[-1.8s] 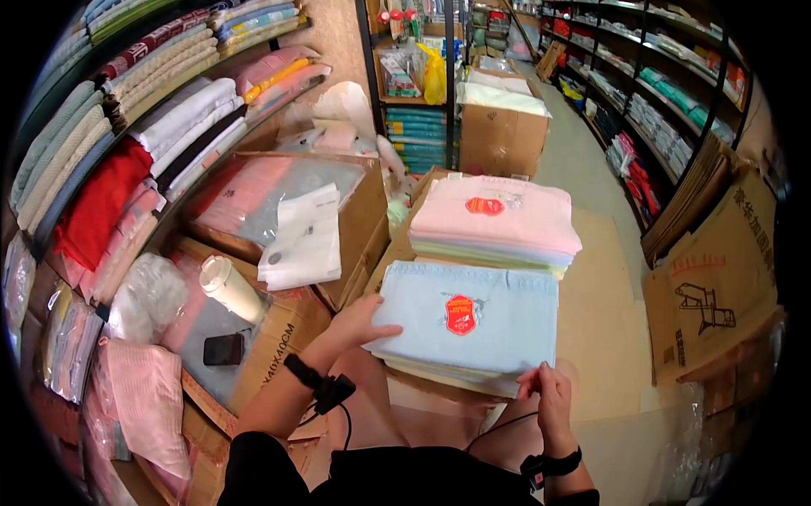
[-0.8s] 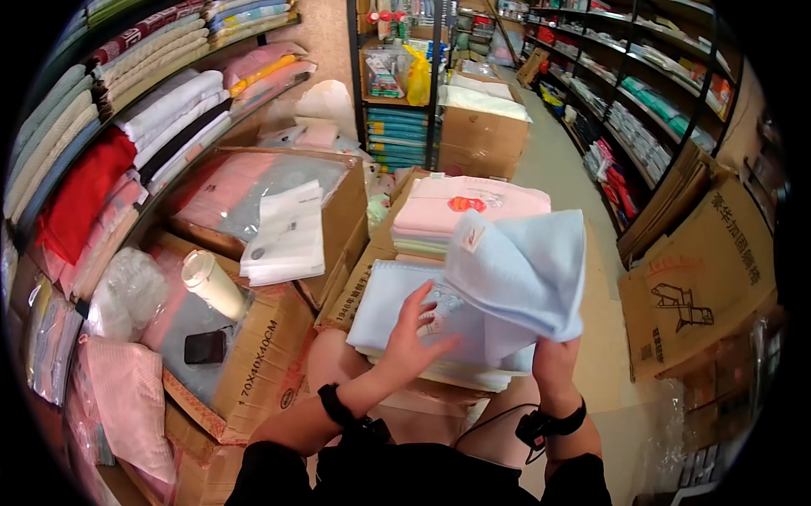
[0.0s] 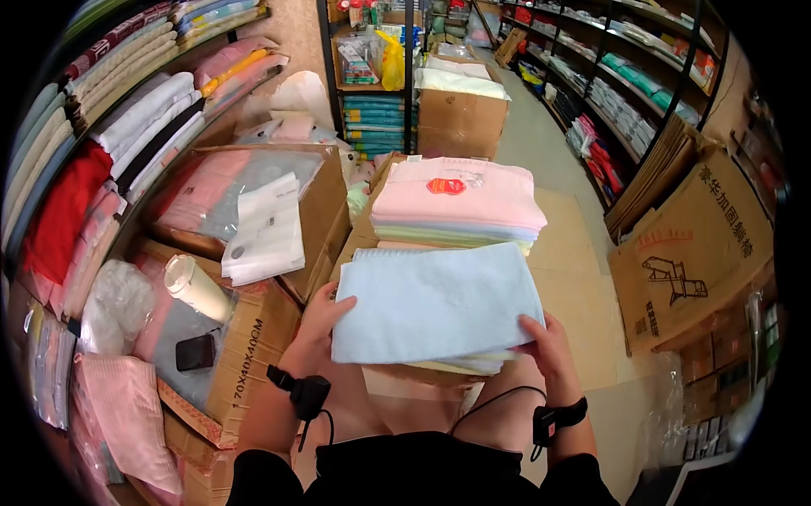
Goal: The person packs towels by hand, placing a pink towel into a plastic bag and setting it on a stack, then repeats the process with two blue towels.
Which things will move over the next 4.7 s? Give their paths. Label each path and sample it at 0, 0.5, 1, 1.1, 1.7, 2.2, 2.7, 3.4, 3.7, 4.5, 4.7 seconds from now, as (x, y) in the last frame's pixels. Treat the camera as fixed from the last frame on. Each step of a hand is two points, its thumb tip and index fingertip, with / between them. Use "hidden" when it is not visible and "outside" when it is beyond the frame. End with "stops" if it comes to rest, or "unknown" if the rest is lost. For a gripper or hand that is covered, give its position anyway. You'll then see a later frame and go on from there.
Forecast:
light blue towel: (438, 305) (447, 285) (441, 299) (438, 296) (439, 287) (436, 283) (432, 290) (451, 296) (466, 298) (448, 297) (448, 297)
left hand: (355, 298)/(348, 284) (348, 270)/(353, 251) (347, 302)/(351, 303) (357, 309)/(357, 300) (398, 325)/(395, 300) (403, 330)/(429, 305) (389, 319)/(387, 314) (403, 339)/(396, 300) (415, 316)/(412, 276) (406, 290)/(400, 271) (415, 291)/(409, 263)
right hand: (525, 313)/(516, 311) (541, 295)/(532, 287) (535, 326)/(533, 304) (510, 331)/(521, 305) (439, 340)/(436, 307) (438, 342)/(440, 315) (442, 355)/(432, 317) (515, 295)/(533, 255) (527, 303)/(526, 275) (493, 313)/(511, 277) (451, 347)/(468, 309)

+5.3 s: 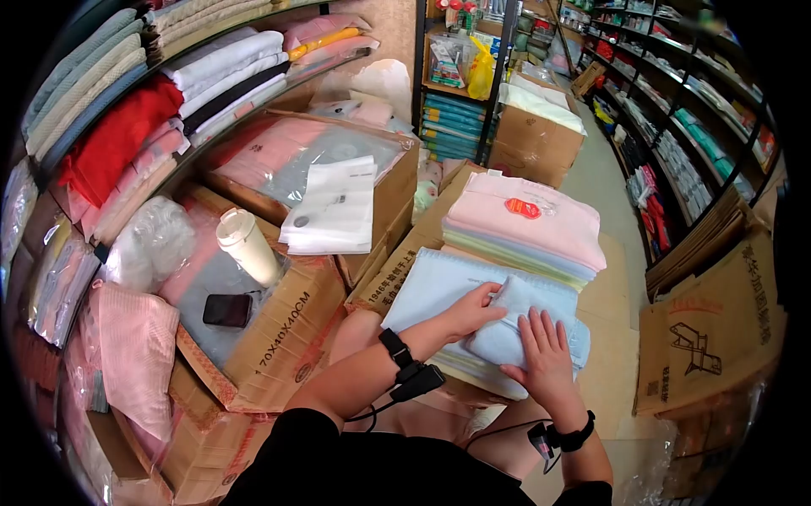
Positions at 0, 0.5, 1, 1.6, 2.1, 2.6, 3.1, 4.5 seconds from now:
frosted plastic bag: (332, 206) (332, 206) (332, 206) (332, 206) (332, 206) (336, 204) (335, 205) (447, 312)
left hand: (506, 312)/(508, 292) (445, 283)/(445, 269) (325, 241)/(333, 226) (330, 241)/(333, 228) (326, 247)/(332, 231) (329, 231)/(322, 228) (333, 225)/(323, 223) (465, 364)/(462, 364)
right hand: (504, 368)/(526, 317) (497, 364)/(519, 320) (501, 373)/(511, 341) (508, 371)/(515, 350) (509, 370)/(516, 350) (510, 368)/(516, 350) (511, 367)/(516, 350) (480, 364)/(463, 365)

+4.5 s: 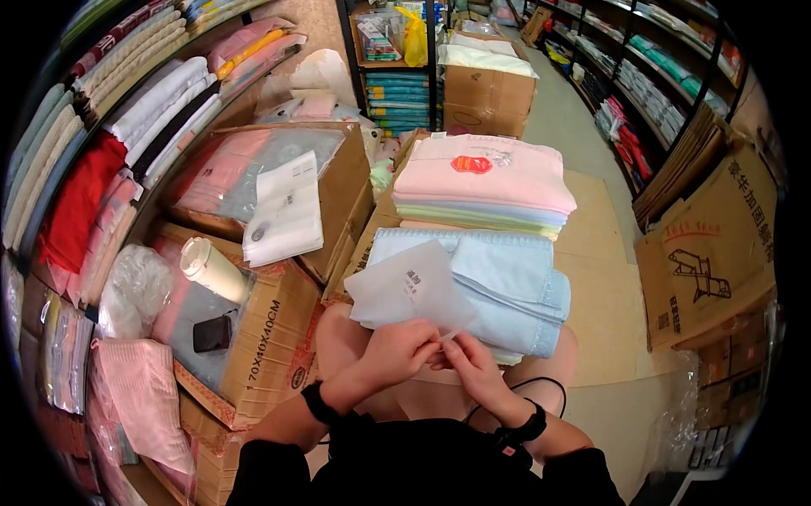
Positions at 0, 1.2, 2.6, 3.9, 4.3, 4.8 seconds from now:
light blue towel: (503, 293) (503, 293) (500, 293) (507, 292) (550, 302) (507, 339)
frosted plastic bag: (408, 291) (416, 319) (389, 313) (382, 298) (400, 273) (421, 277)
left hand: (434, 342)/(431, 343) (411, 337)/(402, 336) (366, 341)/(363, 336) (364, 329)/(361, 327) (377, 292)/(372, 290) (449, 297)/(445, 295)
right hand: (449, 340)/(434, 343) (473, 338)/(465, 346) (487, 299)/(479, 278) (496, 314)/(485, 252) (561, 322)/(539, 262) (507, 359)/(499, 305)

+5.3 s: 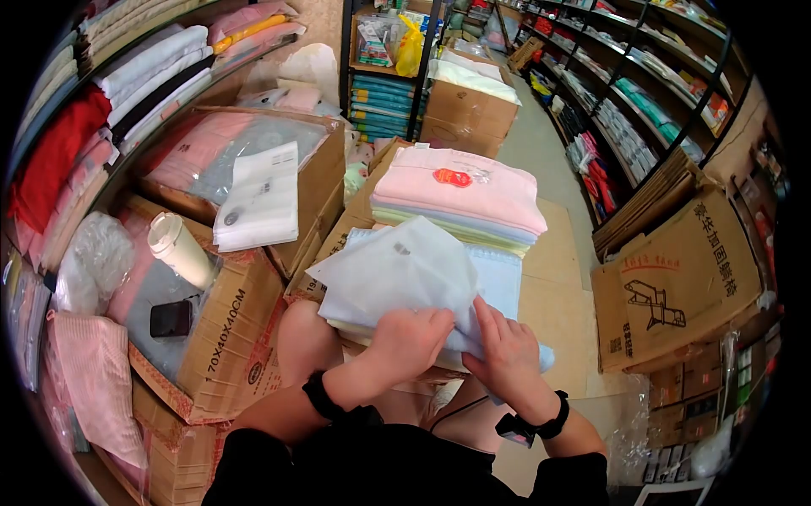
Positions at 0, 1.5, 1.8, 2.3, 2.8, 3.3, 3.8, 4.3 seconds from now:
light blue towel: (479, 336) (478, 336) (486, 336) (461, 318) (465, 329) (454, 339) (437, 327) (439, 310)
frosted plastic bag: (399, 278) (405, 285) (429, 280) (416, 287) (409, 288) (416, 286) (418, 297) (423, 283)
left hand: (448, 327)/(440, 328) (448, 359)/(441, 360) (429, 337)/(422, 340) (446, 361)/(441, 360) (435, 334)/(423, 327) (424, 339)/(413, 332) (426, 309)/(412, 310) (462, 323)/(446, 329)
right hand: (472, 355)/(477, 299) (475, 332)/(492, 282) (487, 313)/(473, 295) (457, 326)/(494, 267) (486, 334)/(494, 278) (463, 375)/(473, 347) (460, 364)/(463, 336) (461, 352)/(476, 317)

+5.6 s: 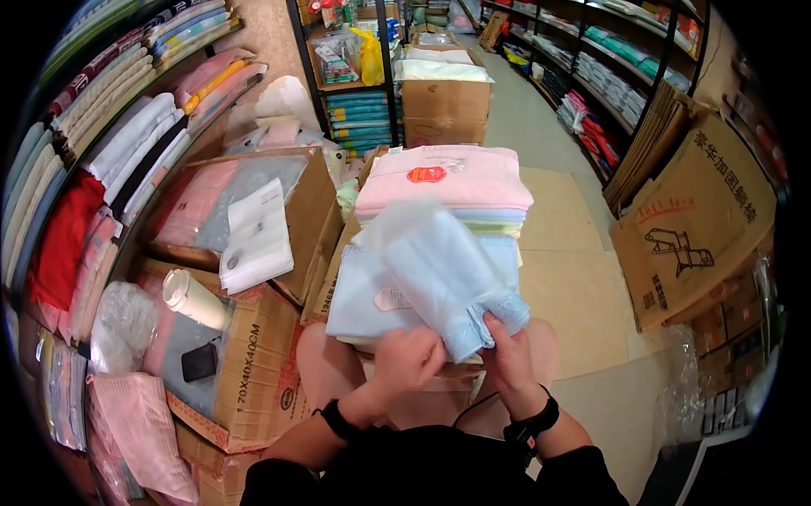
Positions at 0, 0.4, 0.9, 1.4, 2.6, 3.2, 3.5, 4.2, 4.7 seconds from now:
light blue towel: (452, 286) (455, 281) (437, 283) (464, 281) (444, 282) (432, 313) (431, 321) (432, 320) (424, 310)
frosted plastic bag: (431, 263) (433, 263) (430, 271) (452, 263) (438, 275) (437, 313) (435, 321) (432, 320) (428, 310)
left hand: (439, 342)/(432, 347) (444, 337)/(432, 340) (455, 323)/(447, 326) (439, 335)/(427, 334) (473, 332)/(465, 334) (384, 297)/(372, 265) (379, 295)/(385, 285) (372, 300)/(377, 289) (379, 296)/(379, 279)
right hand: (488, 316)/(488, 296) (480, 326)/(486, 301) (466, 340)/(478, 302) (494, 315)/(495, 295) (466, 325)/(470, 303) (495, 307)/(483, 306) (510, 300)/(491, 300) (516, 281)/(509, 293) (491, 304)/(490, 310)

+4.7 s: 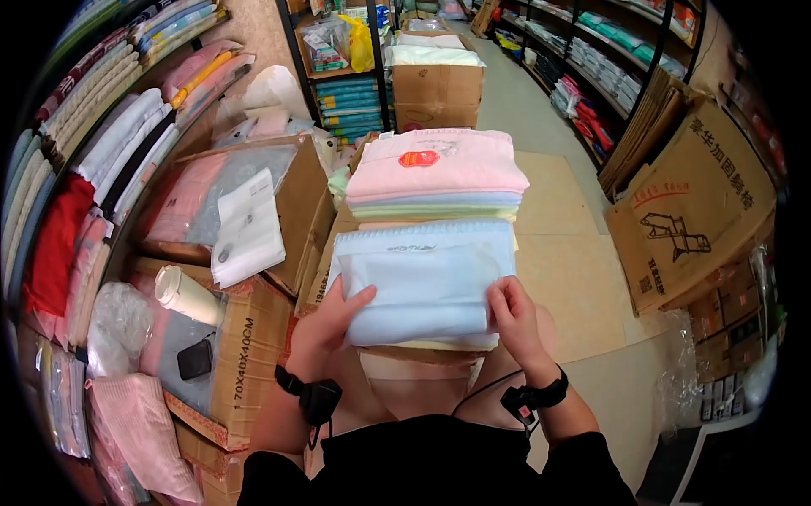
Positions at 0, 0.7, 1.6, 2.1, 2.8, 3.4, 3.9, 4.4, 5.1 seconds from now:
light blue towel: (419, 297) (412, 285) (439, 296) (439, 304) (424, 291) (424, 290) (461, 248) (419, 282) (426, 304)
frosted plastic bag: (423, 297) (415, 285) (439, 285) (439, 289) (424, 284) (423, 279) (455, 248) (416, 292) (427, 312)
left hand: (372, 285)/(372, 267) (419, 326)/(423, 285) (405, 246)/(411, 233) (379, 212)/(392, 208) (367, 235)/(379, 241) (360, 222)/(365, 225) (387, 300)/(392, 301) (430, 354)/(447, 356) (400, 338)/(415, 330)
right hand: (488, 290)/(487, 296) (477, 295)/(472, 298) (500, 222)/(478, 223) (507, 222)/(486, 233) (482, 319)/(496, 337) (478, 356)/(470, 349) (562, 199)/(557, 203) (478, 283)/(485, 310) (466, 333)/(467, 327)

